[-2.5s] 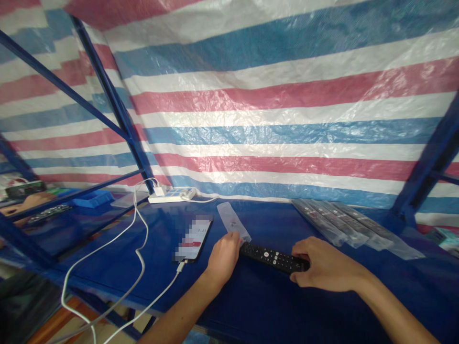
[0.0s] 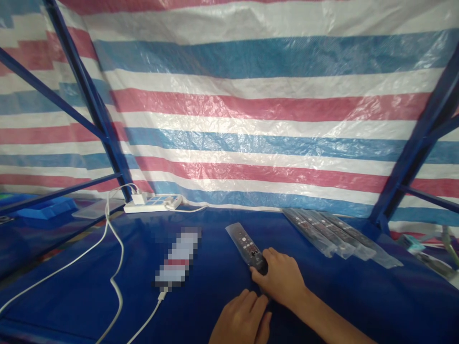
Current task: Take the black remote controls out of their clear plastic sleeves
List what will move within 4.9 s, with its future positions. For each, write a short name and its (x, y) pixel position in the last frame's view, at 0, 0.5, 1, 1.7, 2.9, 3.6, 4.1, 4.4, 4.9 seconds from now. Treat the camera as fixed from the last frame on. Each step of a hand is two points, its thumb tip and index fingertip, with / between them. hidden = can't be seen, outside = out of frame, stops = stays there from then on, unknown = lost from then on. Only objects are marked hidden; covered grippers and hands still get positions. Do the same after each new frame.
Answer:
black remote control: (253, 254) (289, 226) (289, 226) (290, 227) (290, 226) (290, 226) (288, 226) (283, 227) (267, 248)
clear plastic sleeve: (249, 250) (288, 226) (288, 228) (288, 229) (289, 228) (289, 228) (287, 229) (282, 231) (267, 252)
left hand: (264, 308)/(269, 303) (262, 307)/(267, 298) (260, 306)/(264, 308) (259, 305)/(260, 314) unknown
right hand: (254, 265)/(262, 264) (291, 233)/(301, 237) (294, 231)/(303, 232) (293, 233)/(301, 237) (293, 233)/(300, 237) (293, 233)/(300, 237) (290, 236)/(298, 241) (288, 239)/(287, 250) (269, 263)/(271, 274)

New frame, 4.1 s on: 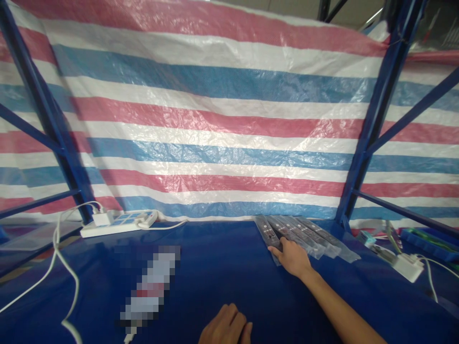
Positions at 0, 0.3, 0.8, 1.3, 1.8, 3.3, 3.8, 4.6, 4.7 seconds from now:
black remote control: (269, 234) (264, 236) (250, 260) (248, 260) (233, 280) (247, 274) (243, 272) (241, 258) (231, 275)
clear plastic sleeve: (268, 237) (264, 239) (250, 264) (249, 266) (238, 284) (246, 268) (225, 244) (228, 277) (222, 284)
right hand: (271, 245)/(279, 248) (269, 248)/(269, 258) (252, 275)/(254, 286) (252, 262)/(250, 260) (244, 275)/(240, 287) (257, 250)/(266, 267) (247, 291)/(256, 285) (249, 274)/(260, 279) (243, 289)/(252, 292)

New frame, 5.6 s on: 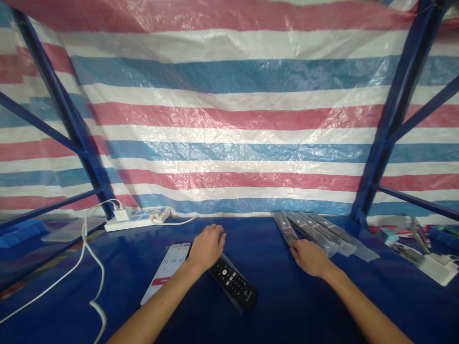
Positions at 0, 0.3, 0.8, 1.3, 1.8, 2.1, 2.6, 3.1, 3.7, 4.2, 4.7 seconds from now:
black remote control: (286, 230) (262, 247) (258, 259) (263, 263) (263, 249) (259, 244) (259, 246) (285, 216) (249, 260) stops
clear plastic sleeve: (287, 232) (261, 247) (262, 264) (265, 266) (262, 244) (259, 233) (260, 224) (256, 240) (239, 257) (244, 258) (244, 258)
black remote control: (311, 232) (311, 232) (311, 232) (311, 232) (311, 232) (311, 232) (311, 232) (311, 232) (311, 232) (311, 232) (277, 238)
clear plastic sleeve: (313, 235) (313, 235) (313, 235) (313, 235) (313, 235) (313, 235) (313, 235) (313, 235) (313, 235) (313, 235) (276, 238)
left hand: (223, 233)/(223, 233) (235, 235)/(235, 231) (235, 234)/(236, 232) (241, 233)/(240, 236) (247, 199)/(246, 204) (247, 188)/(246, 196) (253, 176)/(250, 185) (226, 203)/(224, 212) (222, 228)/(223, 231) (225, 222)/(224, 224) (242, 224)/(242, 224)
right hand: (293, 247)/(292, 254) (275, 269)/(279, 282) (268, 255)/(283, 269) (271, 248)/(288, 262) (275, 240)/(287, 256) (264, 272)/(274, 265) (261, 271)/(268, 267) (282, 236)/(292, 243) (260, 281)/(269, 283) (313, 242)/(316, 240) (285, 261)/(287, 271)

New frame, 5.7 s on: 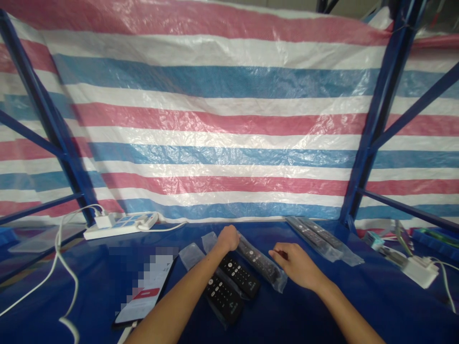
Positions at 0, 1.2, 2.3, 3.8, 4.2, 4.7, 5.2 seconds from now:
black remote control: (258, 260) (265, 240) (256, 259) stops
clear plastic sleeve: (261, 263) (249, 188) (251, 251) stops
black remote control: (312, 236) (312, 236) (312, 236) (282, 252) (282, 253) (282, 240) (283, 240)
clear plastic sleeve: (316, 239) (316, 239) (316, 239) (287, 256) (286, 257) (283, 236) (278, 202)
left hand: (238, 233)/(236, 237) (232, 150)/(230, 157) (227, 226)/(224, 227) (254, 228)/(255, 225) (258, 228)/(256, 229) (265, 195)/(265, 200) (262, 163)/(262, 170)
right hand: (270, 249)/(281, 264) (272, 262)/(278, 262) (276, 244)/(284, 244) (291, 242)/(298, 258) (292, 242)/(298, 257) (287, 242)/(296, 251) (287, 258)/(295, 260)

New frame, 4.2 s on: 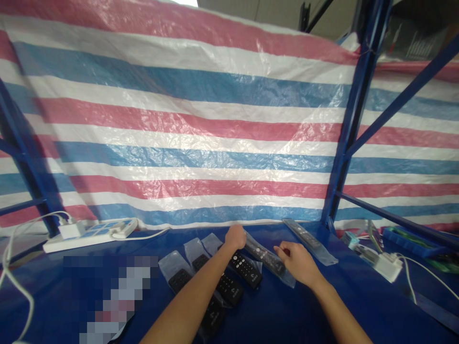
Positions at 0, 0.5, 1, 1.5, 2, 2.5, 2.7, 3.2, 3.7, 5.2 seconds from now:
black remote control: (266, 257) (266, 245) (268, 244) (286, 223) (256, 251) (260, 254) stops
clear plastic sleeve: (270, 261) (265, 240) (258, 207) (260, 246) (249, 245) (254, 247) stops
black remote control: (307, 239) (307, 239) (307, 239) (307, 239) (307, 239) (303, 235) (298, 237) (282, 251) (283, 251) (310, 230)
clear plastic sleeve: (311, 243) (311, 243) (311, 243) (311, 243) (311, 243) (304, 237) (298, 238) (286, 255) (286, 255) (280, 201)
left hand: (244, 232)/(242, 233) (250, 199)/(250, 204) (246, 168)/(246, 175) (232, 220)/(234, 225) (229, 228)/(229, 229) (232, 223)/(233, 226) (239, 226)/(240, 230) (251, 229)/(251, 230) (254, 229)/(255, 226) (253, 173)/(254, 179)
right hand: (276, 245)/(282, 260) (271, 246)/(280, 255) (271, 262)/(278, 264) (283, 238)/(290, 246) (261, 263)/(271, 266) (313, 249)/(314, 254) (301, 252)/(299, 262) (295, 243)/(307, 261) (298, 243)/(305, 259) (307, 241)/(315, 248)

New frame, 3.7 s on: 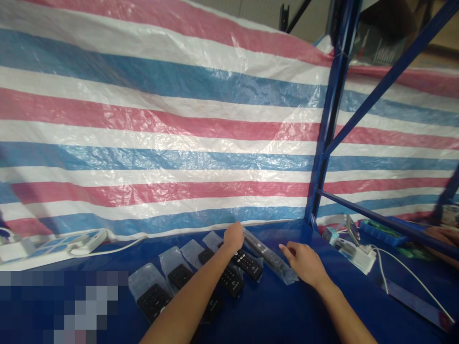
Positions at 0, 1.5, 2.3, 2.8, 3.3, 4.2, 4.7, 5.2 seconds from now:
black remote control: (266, 253) (291, 231) (282, 223) (259, 247) (258, 247) (276, 234) (288, 241) (284, 239)
clear plastic sleeve: (270, 257) (261, 203) (257, 245) (250, 241) (247, 244) (249, 241) (250, 235) (246, 233)
left hand: (238, 232)/(240, 229) (233, 174)/(235, 181) (230, 225)/(231, 228) (230, 226)/(229, 224) (273, 325)/(272, 324) (273, 266)/(273, 259) (276, 248)/(276, 248) (252, 241)/(253, 244)
right hand: (281, 244)/(288, 260) (289, 241)/(297, 248) (279, 234)/(287, 242) (263, 252)/(270, 252) (270, 249)/(274, 255) (279, 243)/(286, 249) (293, 250)/(299, 252) (290, 249)/(298, 256)

